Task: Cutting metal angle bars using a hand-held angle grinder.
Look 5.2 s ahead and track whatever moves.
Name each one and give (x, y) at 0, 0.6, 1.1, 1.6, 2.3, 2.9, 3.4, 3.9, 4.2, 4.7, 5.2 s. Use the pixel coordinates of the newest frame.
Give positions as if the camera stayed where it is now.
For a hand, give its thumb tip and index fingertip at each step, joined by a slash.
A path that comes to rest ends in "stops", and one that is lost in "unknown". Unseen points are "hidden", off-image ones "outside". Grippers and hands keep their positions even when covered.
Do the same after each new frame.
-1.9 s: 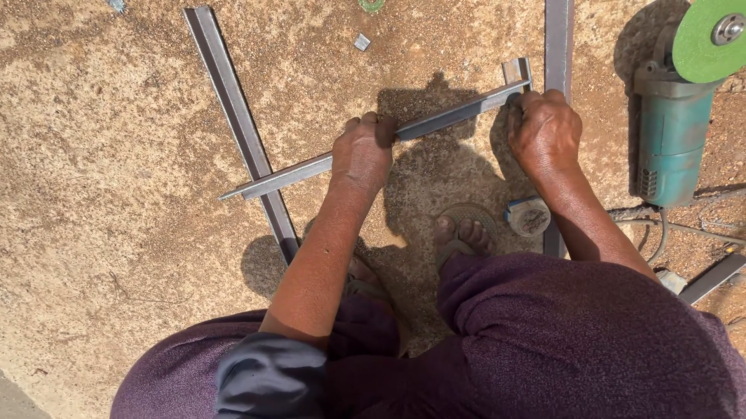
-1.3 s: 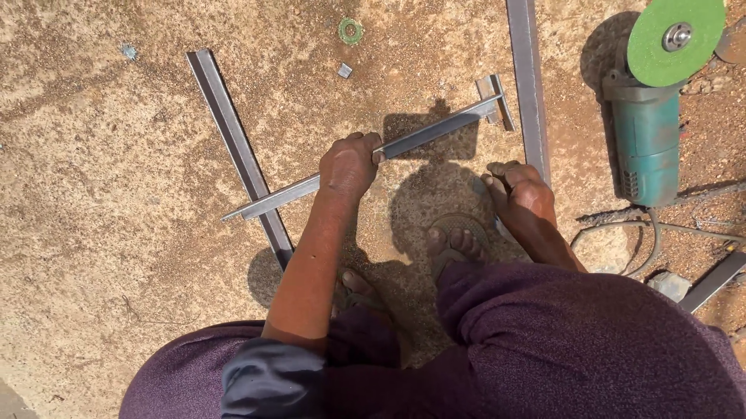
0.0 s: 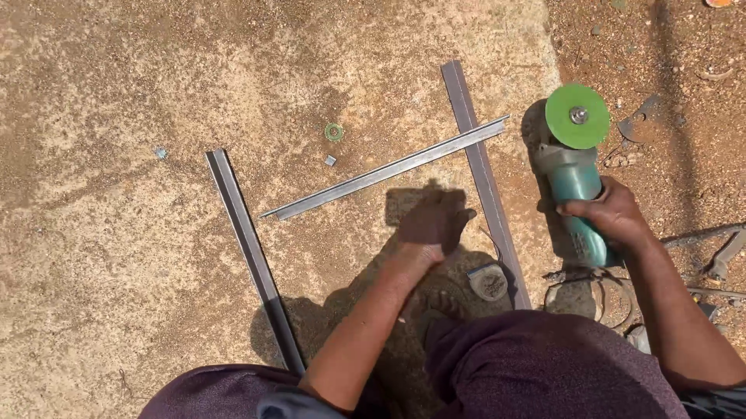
silver notched angle bar: (387, 170) (387, 170) (387, 170) (395, 159) (391, 148) (393, 148) (392, 148) (389, 158) (393, 155) (399, 152) (399, 153)
teal angle grinder with green disc: (574, 180) outside outside (621, 189) (596, 174) (598, 170) (599, 169) stops
left hand: (467, 210)/(460, 195) (700, 357)/(692, 193) (659, 274)/(661, 215) (401, 155)/(407, 144) (409, 142)/(395, 144) (408, 141)/(396, 148) (407, 140)/(396, 150) (425, 163)/(411, 149) (420, 160)/(407, 147) (420, 159)/(405, 138) (417, 159)/(406, 137)
right hand: (561, 211)/(576, 183) outside outside (604, 227)/(651, 185) (588, 212)/(617, 161) (586, 208)/(621, 155) (583, 208)/(626, 154) (579, 202)/(624, 147) stops

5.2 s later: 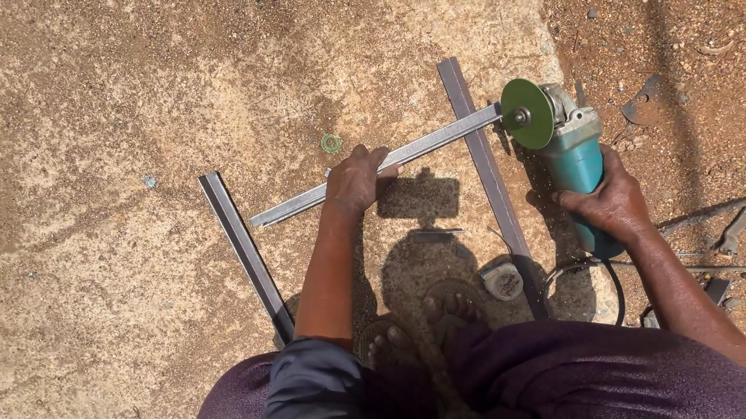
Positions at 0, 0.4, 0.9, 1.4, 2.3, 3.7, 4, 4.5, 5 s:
silver notched angle bar: (378, 165) (378, 167) (373, 171) (374, 175) (374, 176) (375, 175) (377, 175) (382, 176) (397, 191)
teal angle grinder with green disc: (574, 161) (577, 159) (576, 148) (570, 142) (569, 146) (568, 149) (569, 149) (569, 159) (589, 172)
left hand: (397, 171)/(384, 151) (399, 162)/(382, 156) (397, 172)/(380, 160) (391, 177)/(384, 169) (393, 174)/(385, 175) (399, 168)/(384, 178) (400, 173)/(385, 179) (406, 170)/(385, 186) (421, 196)/(403, 186)
right hand: (558, 201)/(595, 144) (563, 201)/(600, 143) (565, 194)/(597, 136) (557, 188)/(590, 128) (555, 189)/(592, 126) (555, 194)/(591, 132) (560, 192)/(592, 131) (559, 201)/(593, 142) (576, 215)/(612, 159)

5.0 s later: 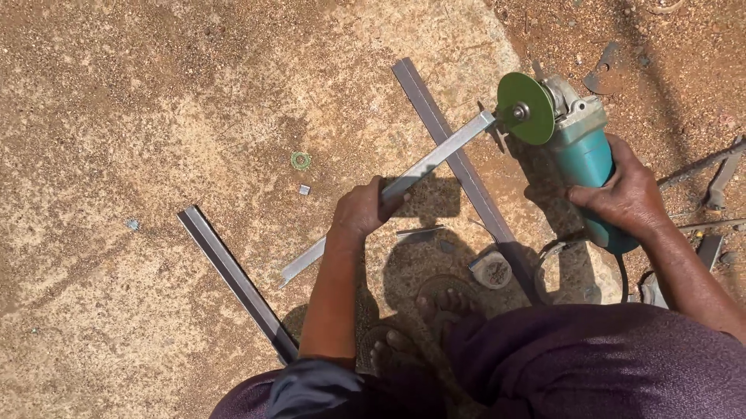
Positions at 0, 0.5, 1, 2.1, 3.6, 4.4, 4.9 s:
left hand: (411, 198)/(394, 189) (402, 201)/(391, 186) (406, 196)/(392, 182) (406, 199)/(394, 192) (394, 201)/(388, 193) (402, 200)/(389, 195) (402, 199)/(389, 194)

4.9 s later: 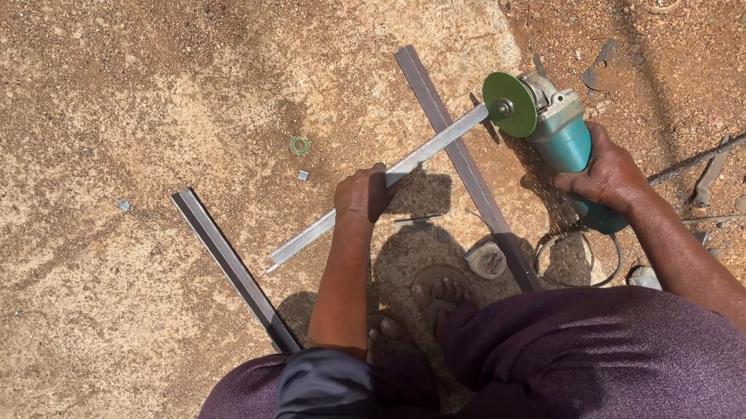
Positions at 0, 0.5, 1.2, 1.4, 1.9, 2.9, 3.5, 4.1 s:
silver notched angle bar: (378, 184) (379, 184) (379, 186) (379, 182) (381, 181) (324, 202) (360, 185) (350, 214)
teal angle grinder with green disc: (561, 141) (562, 139) (564, 140) (565, 138) (568, 136) (592, 144) (576, 145) (501, 102)
long dark grey angle bar: (467, 170) (467, 170) (467, 170) (467, 170) (467, 170) (467, 170) (495, 146) (494, 146)
left hand: (396, 186)/(382, 181) (395, 189)/(382, 183) (396, 185)/(383, 182) (395, 185)/(382, 182) (392, 187)/(383, 181) (352, 205)/(334, 192) (375, 184)/(355, 179) (361, 217)/(340, 214)
right hand: (557, 185)/(584, 124) (558, 185)/(584, 122) (561, 185)/(586, 120) (561, 184)/(588, 120) (563, 183)/(591, 117) (580, 188)/(609, 136) (565, 189)/(596, 131) (514, 151)/(522, 78)

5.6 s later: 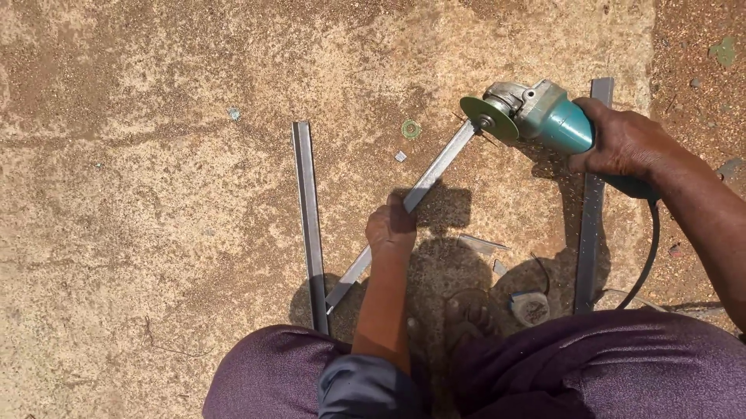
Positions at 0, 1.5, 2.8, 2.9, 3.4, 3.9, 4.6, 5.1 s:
silver notched angle bar: (400, 216) (403, 219) (404, 220) (405, 220) (405, 219) (400, 216) (410, 204) (417, 201)
teal angle grinder with green disc: (558, 125) (567, 130) (557, 123) (557, 122) (559, 119) (557, 119) (561, 119) (567, 110)
right hand: (570, 173)/(576, 105) (579, 182)/(581, 115) (570, 175)/(580, 107) (570, 175)/(579, 105) (571, 173)/(581, 101) (569, 172)/(579, 101) (573, 171)/(582, 97) (575, 162)/(587, 90)

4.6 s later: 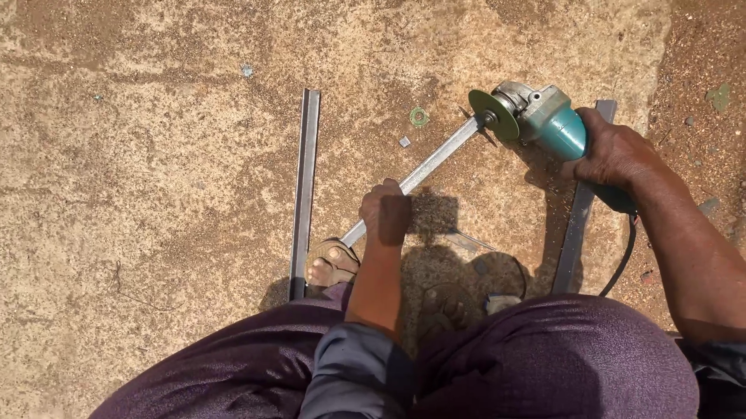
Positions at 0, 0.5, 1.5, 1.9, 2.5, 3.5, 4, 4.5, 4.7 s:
left hand: (411, 198)/(384, 199) (411, 190)/(397, 189) (418, 193)/(399, 192) (415, 189)/(401, 192) (406, 185)/(402, 193) (419, 191)/(393, 190) stops

